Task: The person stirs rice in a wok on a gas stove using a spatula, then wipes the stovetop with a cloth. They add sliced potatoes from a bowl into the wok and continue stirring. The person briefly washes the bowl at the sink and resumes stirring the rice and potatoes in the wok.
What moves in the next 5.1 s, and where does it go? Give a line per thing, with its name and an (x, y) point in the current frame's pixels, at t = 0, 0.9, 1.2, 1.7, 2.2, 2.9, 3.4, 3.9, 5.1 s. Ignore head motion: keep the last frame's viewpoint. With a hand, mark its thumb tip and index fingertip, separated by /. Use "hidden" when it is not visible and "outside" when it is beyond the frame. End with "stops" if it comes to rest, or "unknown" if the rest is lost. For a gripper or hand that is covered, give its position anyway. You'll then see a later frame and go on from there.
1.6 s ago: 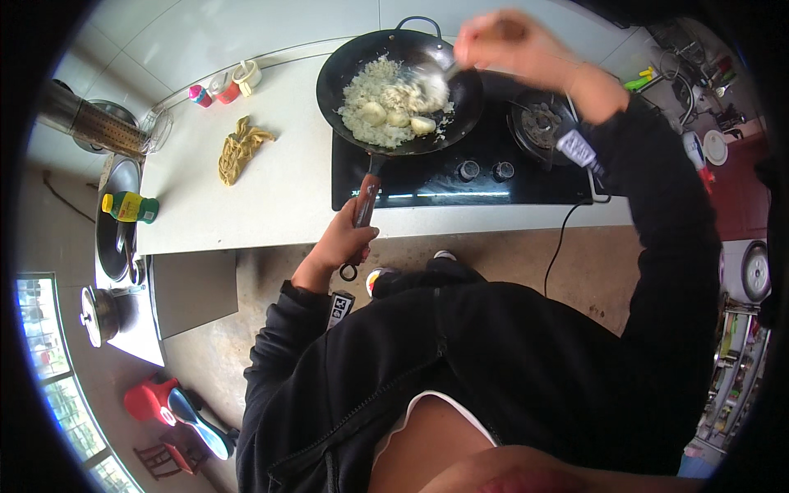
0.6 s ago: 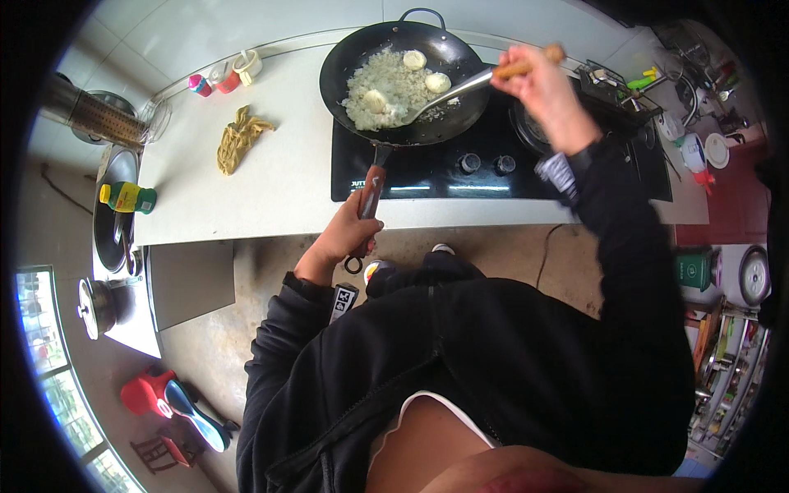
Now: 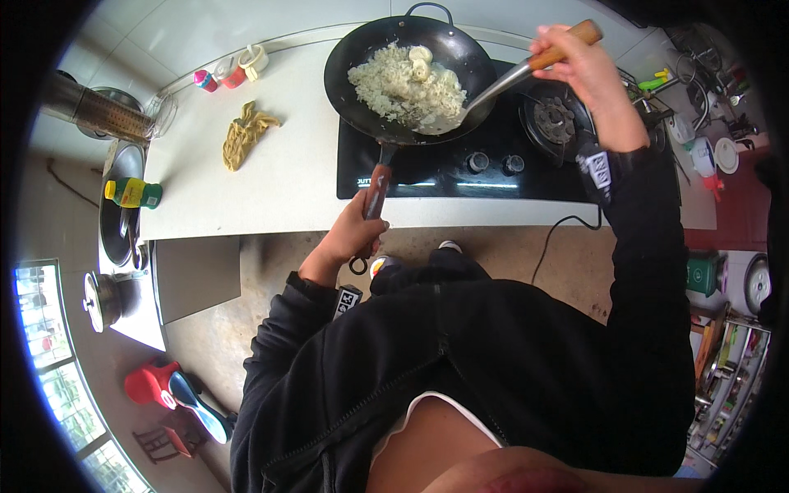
metal spatula with wooden handle: (508, 80) (499, 72) (448, 93) (500, 103) (500, 92) (448, 90) (483, 31) (417, 123) (488, 49)
right hand: (546, 39)/(542, 47) (522, 27)/(522, 40) (463, 108)/(467, 112) (545, 82)/(538, 91) (537, 68)/(534, 83) (469, 101)/(469, 107) (502, 60)/(515, 56) (462, 185)/(466, 174) (499, 33)/(513, 43)

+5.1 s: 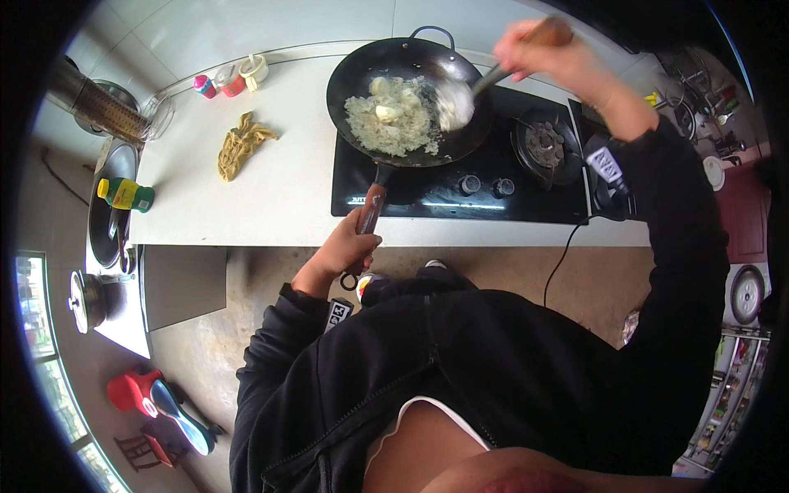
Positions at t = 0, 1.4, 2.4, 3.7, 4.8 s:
metal spatula with wooden handle: (491, 79) (474, 113) (445, 146) (464, 122) (452, 128)
right hand: (503, 64)/(514, 74) (543, 104)/(533, 112) (465, 200)/(478, 190) (500, 115)/(498, 119) (466, 186)/(476, 178)

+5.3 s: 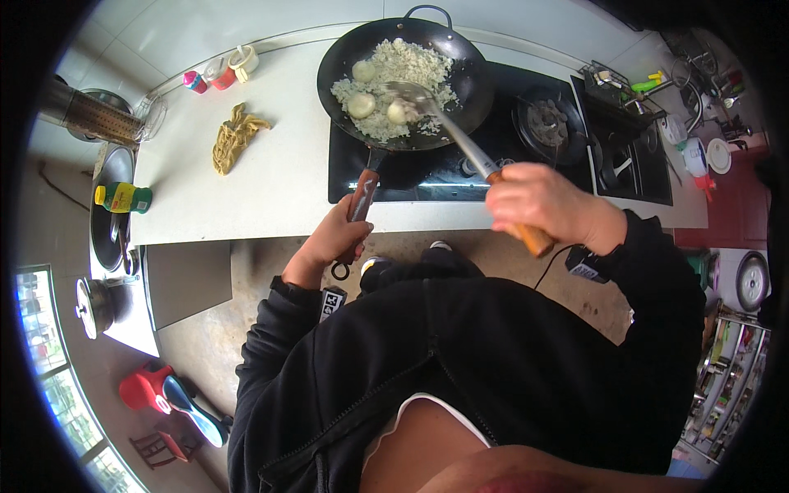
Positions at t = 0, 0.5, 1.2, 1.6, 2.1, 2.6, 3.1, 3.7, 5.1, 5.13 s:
metal spatula with wooden handle: (469, 148) (479, 83) (489, 70) (465, 103) stops
yellow cloth: (237, 136) (237, 136) (237, 136) (237, 136) (237, 136) (239, 133) (191, 179) (360, 377) (273, 219) (279, 220)
left hand: (371, 227)/(369, 208) (369, 227)/(369, 206) (369, 227)/(367, 208) (370, 221)/(367, 205) (307, 198)/(302, 188) (267, 142)/(260, 118) (218, 186)/(211, 174) (362, 322)/(367, 346) (269, 249)/(288, 239) (277, 247)/(297, 239)
right hand: (501, 221)/(508, 212) (491, 81)/(488, 88) (517, 55)/(513, 66) (490, 152)/(495, 137) (467, 174)/(474, 155) (509, 221)/(515, 207) (460, 294)/(467, 280) (375, 337)/(363, 339) (382, 351)/(406, 342) (383, 353)/(407, 344)

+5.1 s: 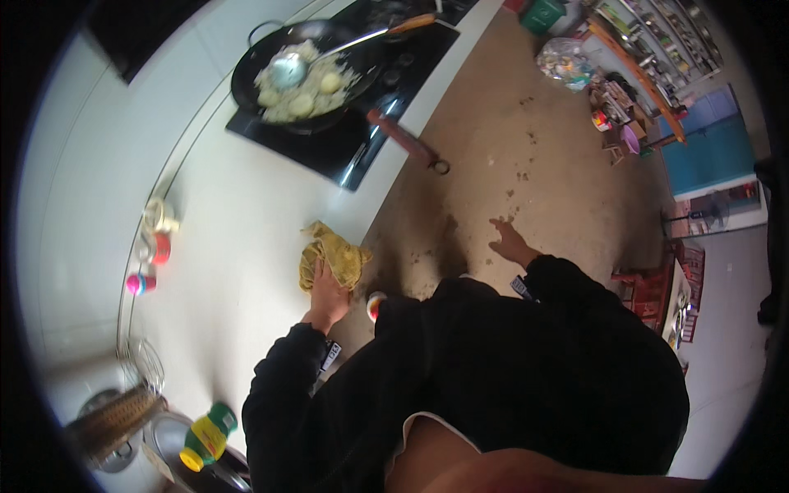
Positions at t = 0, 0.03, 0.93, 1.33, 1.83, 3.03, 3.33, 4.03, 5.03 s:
yellow cloth: (332, 259) (336, 252) (424, 93) (456, 45) (481, 12) outside outside outside outside
left hand: (352, 291)/(353, 264) (354, 281)/(359, 255) (443, 103)/(430, 93) (468, 63)/(457, 56) (491, 31)/(485, 23) outside outside outside outside
right hand: (490, 245)/(491, 220) (491, 245)/(493, 220) (572, 199)/(580, 191) (562, 174)/(567, 171) (562, 147)/(566, 150) (570, 39)/(574, 41) (557, 0)/(555, 1) outside outside

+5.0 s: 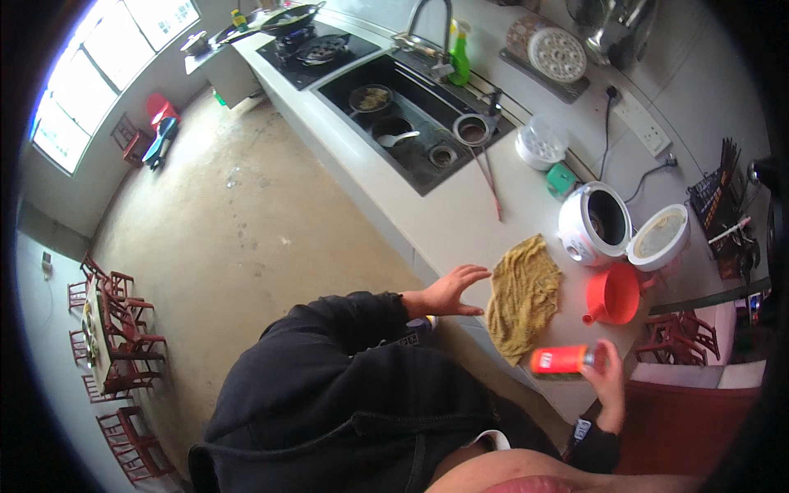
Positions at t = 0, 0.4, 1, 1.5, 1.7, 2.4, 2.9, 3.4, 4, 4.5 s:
red cylindrical canister: (567, 360) (333, 226) (193, 210) (168, 181) (160, 169) (182, 91) (185, 76) (182, 71) (182, 75) (164, 115)
green bottle with yellow cap and label: (239, 20) (239, 20) (239, 20) (239, 20) (239, 20) (239, 20) (239, 20) (239, 20) (235, 25) (158, 76)
black stove knob: (281, 52) (281, 52) (281, 52) (290, 52) (293, 52) (299, 57) hidden hidden hidden hidden
left hand: (479, 314)/(491, 272) (333, 254)/(326, 208) (195, 203)/(185, 199) (170, 169)/(159, 173) (162, 159)/(153, 162) (185, 86)/(183, 85) (187, 71)/(186, 69) (184, 65)/(178, 67) (185, 66)/(175, 73) (163, 103)/(155, 114)
right hand: (582, 370)/(598, 341) (305, 238)/(316, 194) (268, 120)/(283, 121) (279, 59)/(293, 54) (289, 60)/(298, 57) (299, 64)/(305, 60) (243, 81)/(246, 82) (260, 27)/(266, 16) (248, 27)/(249, 31) (168, 81)/(166, 91)

